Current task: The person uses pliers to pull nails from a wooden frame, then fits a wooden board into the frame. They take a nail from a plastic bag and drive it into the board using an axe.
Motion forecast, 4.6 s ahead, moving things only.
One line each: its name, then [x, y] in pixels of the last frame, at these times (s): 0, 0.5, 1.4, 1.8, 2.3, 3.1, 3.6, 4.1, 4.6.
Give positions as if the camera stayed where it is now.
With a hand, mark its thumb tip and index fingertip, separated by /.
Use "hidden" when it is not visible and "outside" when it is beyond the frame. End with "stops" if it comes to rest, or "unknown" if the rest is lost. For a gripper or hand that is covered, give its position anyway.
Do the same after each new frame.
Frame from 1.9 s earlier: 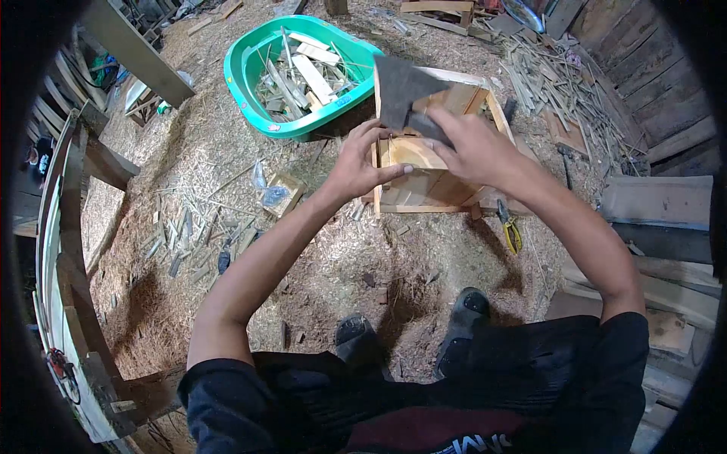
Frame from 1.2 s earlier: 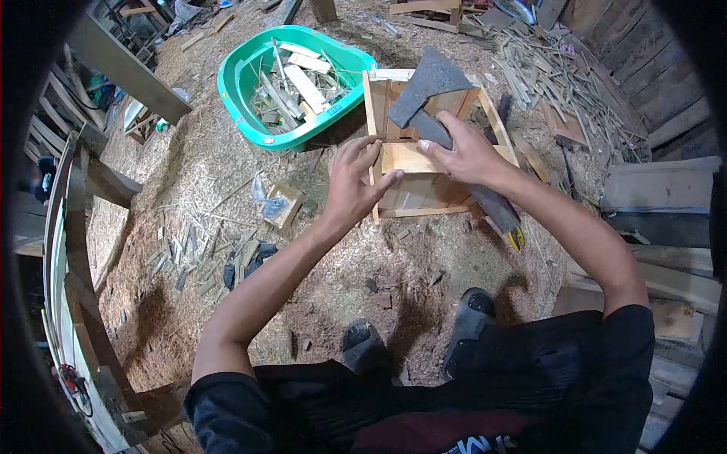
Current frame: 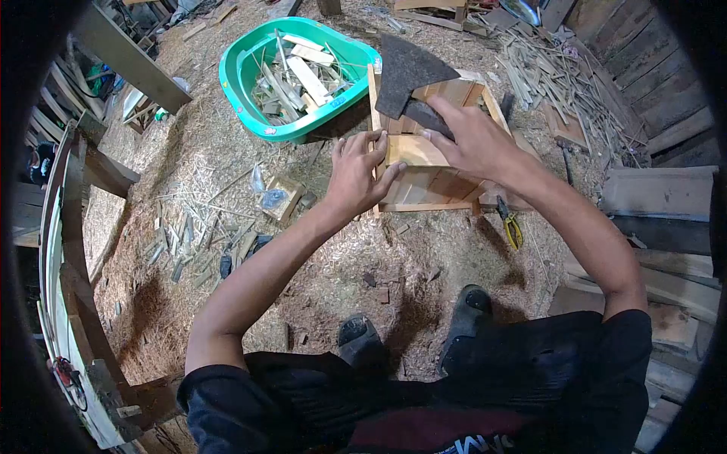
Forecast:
axe with dark head and handle: [413, 100] [407, 117] [426, 111] [425, 115] [421, 113] [413, 97] [408, 118] [412, 102] [406, 119]
left hand: [401, 167]/[385, 139] [399, 168]/[385, 140] [384, 142]/[382, 132] stops
right hand: [428, 133]/[429, 105] [428, 144]/[428, 120] [429, 144]/[437, 124] [429, 149]/[436, 127] [427, 144]/[433, 122] [428, 132]/[430, 110] [426, 148]/[430, 129] [424, 131]/[426, 106] [426, 145]/[429, 124]

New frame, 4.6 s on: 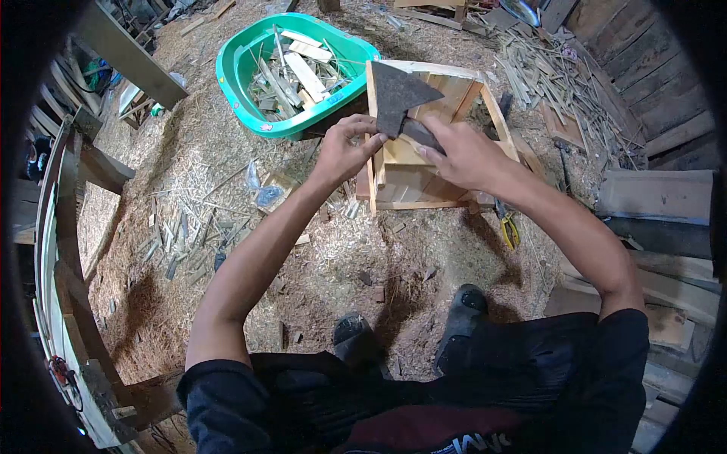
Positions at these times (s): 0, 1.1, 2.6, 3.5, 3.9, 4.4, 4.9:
axe with dark head and handle: [406, 117] [411, 113] [429, 107] [422, 106] [406, 111] [403, 115] [410, 99]
left hand: [383, 139]/[382, 132] [396, 168]/[380, 131] stops

